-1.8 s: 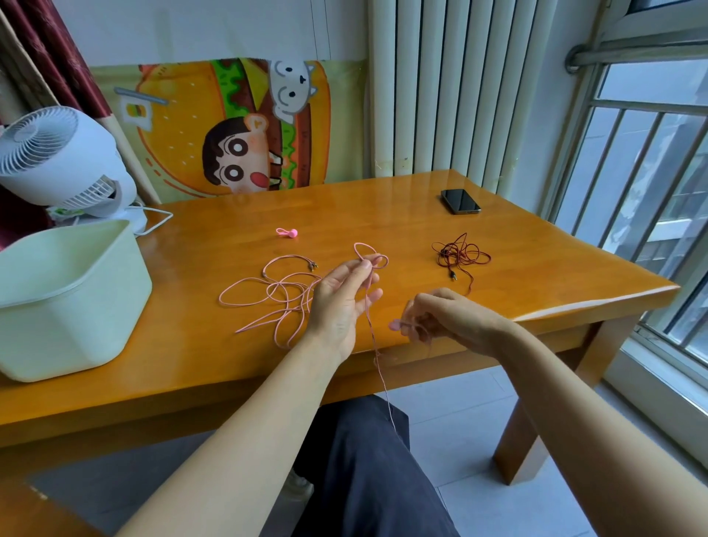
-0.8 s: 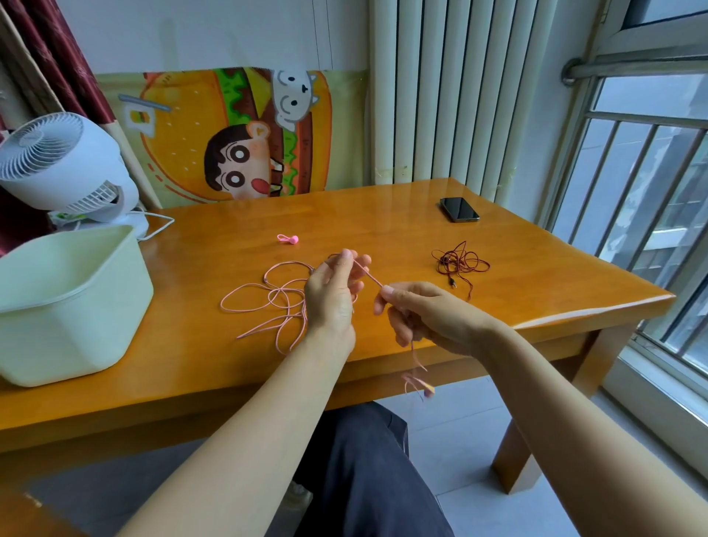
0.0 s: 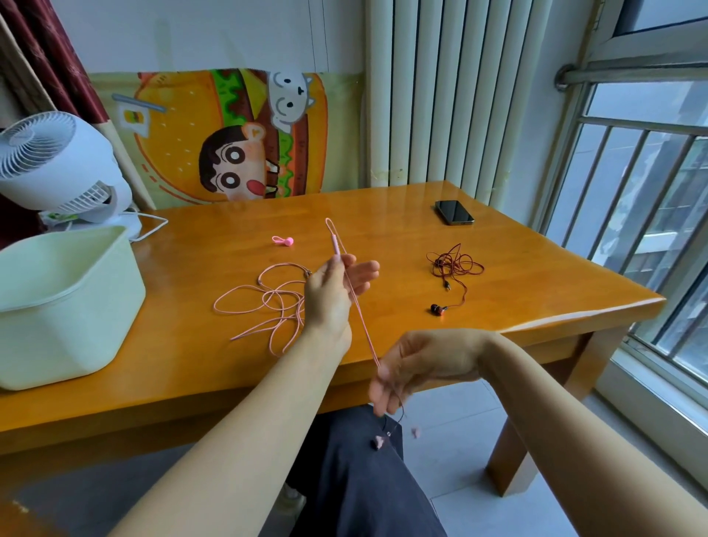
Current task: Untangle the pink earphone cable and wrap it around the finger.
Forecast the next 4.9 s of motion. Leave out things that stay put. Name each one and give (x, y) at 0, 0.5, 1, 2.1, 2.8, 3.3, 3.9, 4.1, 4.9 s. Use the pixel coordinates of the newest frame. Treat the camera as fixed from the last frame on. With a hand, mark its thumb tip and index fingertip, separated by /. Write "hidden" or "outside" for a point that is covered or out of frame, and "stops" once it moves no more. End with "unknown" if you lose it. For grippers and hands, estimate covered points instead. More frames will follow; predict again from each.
left hand: (335, 255)/(357, 259) (352, 243)/(374, 254) (360, 287)/(370, 311) (342, 284)/(354, 310) (321, 298)/(327, 321) (302, 285)/(317, 304) (310, 289)/(321, 291) (283, 270)/(299, 266) (287, 260)/(301, 272)
right hand: (377, 374)/(370, 397) (383, 275)/(354, 274) (398, 252)/(383, 264) (385, 265)/(378, 254) (377, 269)/(368, 296) (331, 282)/(326, 309) (341, 283)/(336, 307) (318, 323)/(317, 349) (329, 311)/(320, 333)

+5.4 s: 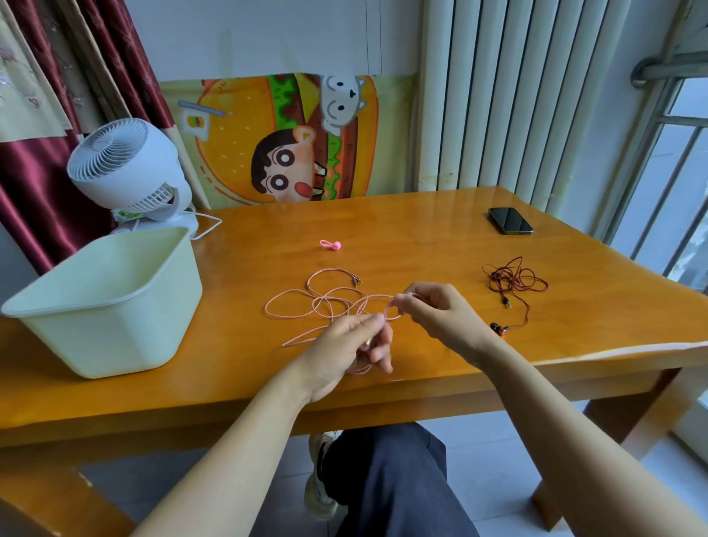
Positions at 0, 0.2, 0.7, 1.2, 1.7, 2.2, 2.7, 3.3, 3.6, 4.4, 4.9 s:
pink earphone cable: (352, 310) (355, 309) (351, 308) (357, 314) (359, 321) (374, 309) (370, 320) (361, 324) (364, 328) (376, 323) (381, 321)
left hand: (384, 313)/(390, 342) (346, 274)/(359, 283) (386, 306)/(399, 333) (364, 310)/(369, 338) (354, 279)/(372, 302) (367, 276)/(386, 278) (395, 297)/(401, 326) (353, 279)/(374, 297) (324, 265)/(343, 272) (370, 278)/(384, 303) (372, 274)/(380, 298)
right hand: (394, 294)/(398, 316) (383, 314)/(382, 340) (404, 277)/(406, 300) (398, 308)/(409, 330) (374, 343)/(378, 371) (387, 313)/(387, 342) (406, 289)/(411, 313) (388, 332)/(386, 356) (435, 344)/(430, 375) (448, 256)/(431, 231) (401, 283)/(404, 317)

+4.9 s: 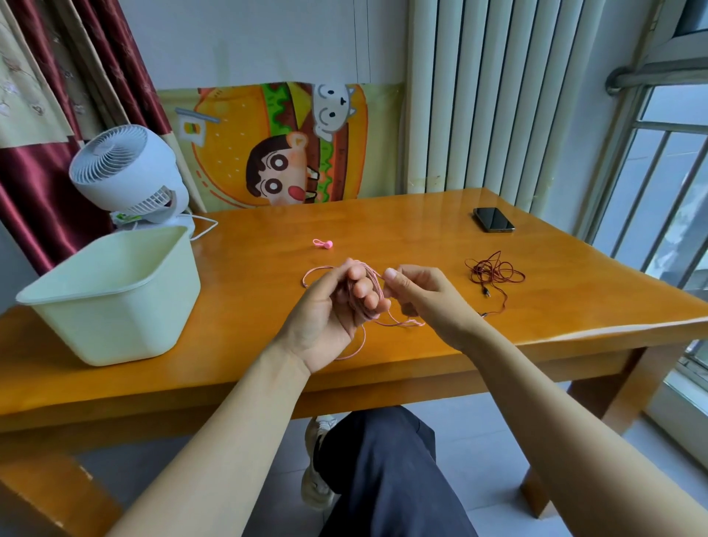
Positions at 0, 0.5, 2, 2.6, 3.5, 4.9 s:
pink earphone cable: (365, 301) (363, 314) (356, 323) (355, 316) (340, 303) (371, 322)
left hand: (357, 259)/(362, 278) (361, 285)/(363, 306) (350, 282)/(349, 311) (339, 265)/(344, 292) (309, 248)/(323, 255) (350, 275)/(348, 303)
right hand: (384, 268)/(387, 299) (379, 302)/(382, 326) (392, 288)/(391, 317) (419, 274)/(413, 263) (363, 319)/(359, 328) (358, 291)/(349, 275)

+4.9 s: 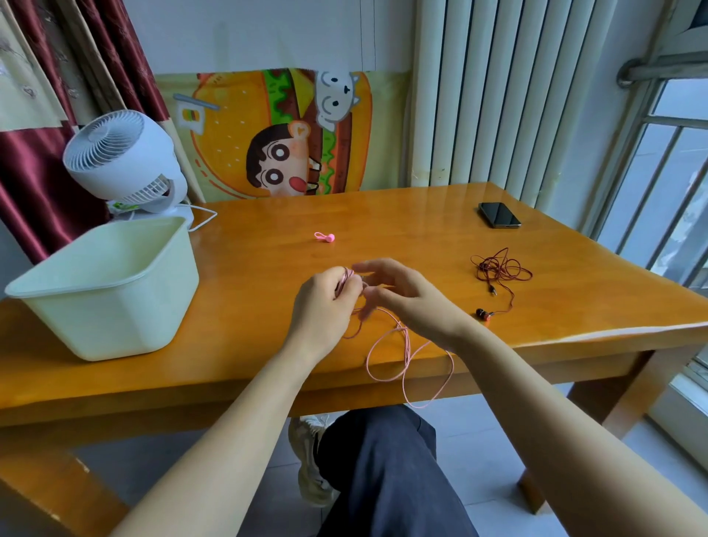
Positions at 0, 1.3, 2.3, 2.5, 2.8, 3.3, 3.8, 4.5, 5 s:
pink earphone cable: (376, 321) (387, 317) (389, 324) (350, 288) (379, 323) (336, 289) (379, 302) (389, 324) (347, 292)
left hand: (355, 272)/(352, 301) (342, 287)/(348, 311) (370, 286)/(375, 319) (322, 246)/(340, 261) (368, 304)/(368, 338) (317, 249)/(338, 263) (350, 263)/(361, 293) (388, 317)/(381, 349) (329, 257)/(349, 270)
right hand: (363, 289)/(354, 271) (413, 267)/(417, 289) (390, 279)/(388, 299) (373, 323)/(373, 343) (385, 306)/(388, 327) (371, 346)/(375, 367) (388, 309)/(391, 332) (412, 296)/(415, 317) (376, 327)/(364, 349)

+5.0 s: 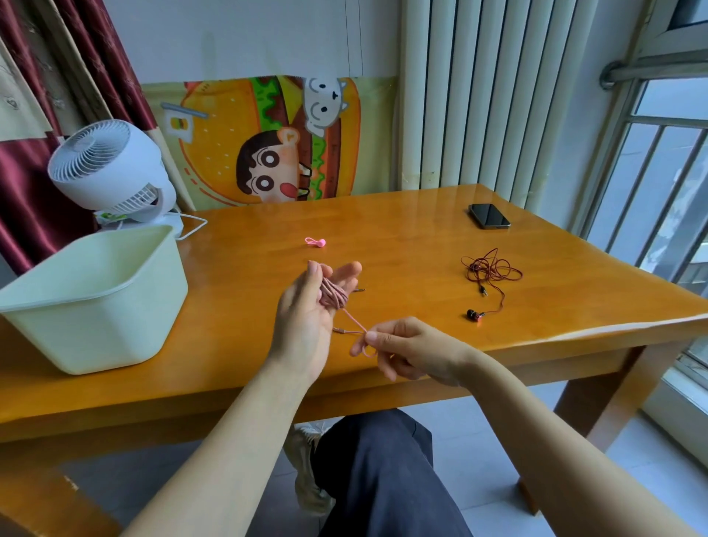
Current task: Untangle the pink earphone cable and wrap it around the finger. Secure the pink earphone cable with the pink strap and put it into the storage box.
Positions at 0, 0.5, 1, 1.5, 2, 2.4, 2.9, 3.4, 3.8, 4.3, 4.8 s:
pink earphone cable: (335, 297) (356, 317) (335, 292) (365, 312) (359, 326) (368, 331) (354, 331) (344, 294) (325, 272) (311, 266) (311, 249)
left hand: (316, 262)/(336, 274) (359, 309)/(361, 341) (321, 256)/(343, 271) (354, 282)/(367, 310) (357, 313)/(364, 344) (364, 302)/(373, 336) (354, 297)/(361, 323) (330, 267)/(341, 297) (313, 248)/(327, 269) (308, 244)/(310, 261) (302, 227)/(307, 245)
right hand: (365, 331)/(354, 354) (395, 292)/(405, 317) (372, 336)/(374, 363) (390, 292)/(386, 313) (361, 336)/(367, 359) (381, 307)/(375, 324) (360, 315)/(363, 329) (344, 286)/(345, 300) (323, 258)/(326, 276) (309, 253)/(312, 264) (317, 235)/(306, 243)

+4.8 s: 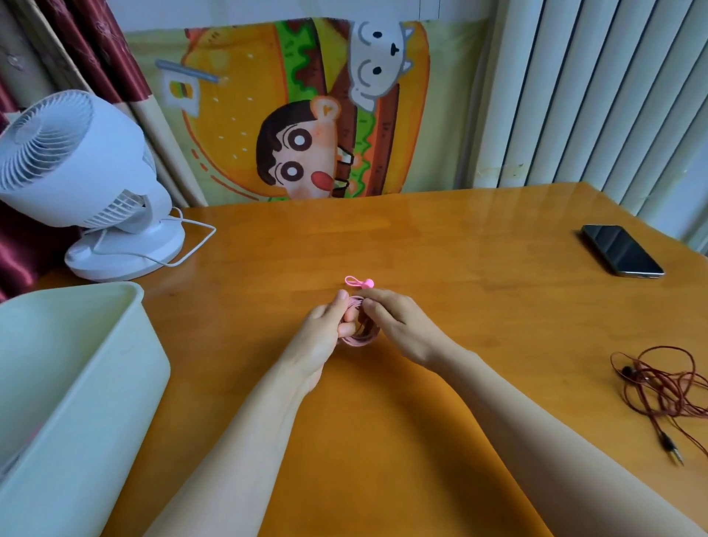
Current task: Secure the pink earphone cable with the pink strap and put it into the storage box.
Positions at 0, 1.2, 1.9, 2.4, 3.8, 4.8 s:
pink earphone cable: (357, 323) (354, 334) (352, 332) (354, 336) (356, 344) (374, 353)
pink strap: (361, 282) (376, 320) (379, 321) (377, 328) (393, 326) (428, 313)
left hand: (345, 287)/(351, 322) (377, 325)/(377, 340) (379, 329)/(378, 333) (375, 331)/(378, 342) (366, 326)/(378, 338) (374, 332)/(365, 366)
right hand: (366, 298)/(349, 306) (372, 340)/(379, 337) (373, 338)/(382, 328) (372, 346)/(379, 337) (433, 317)/(426, 322) (426, 308)/(436, 318)

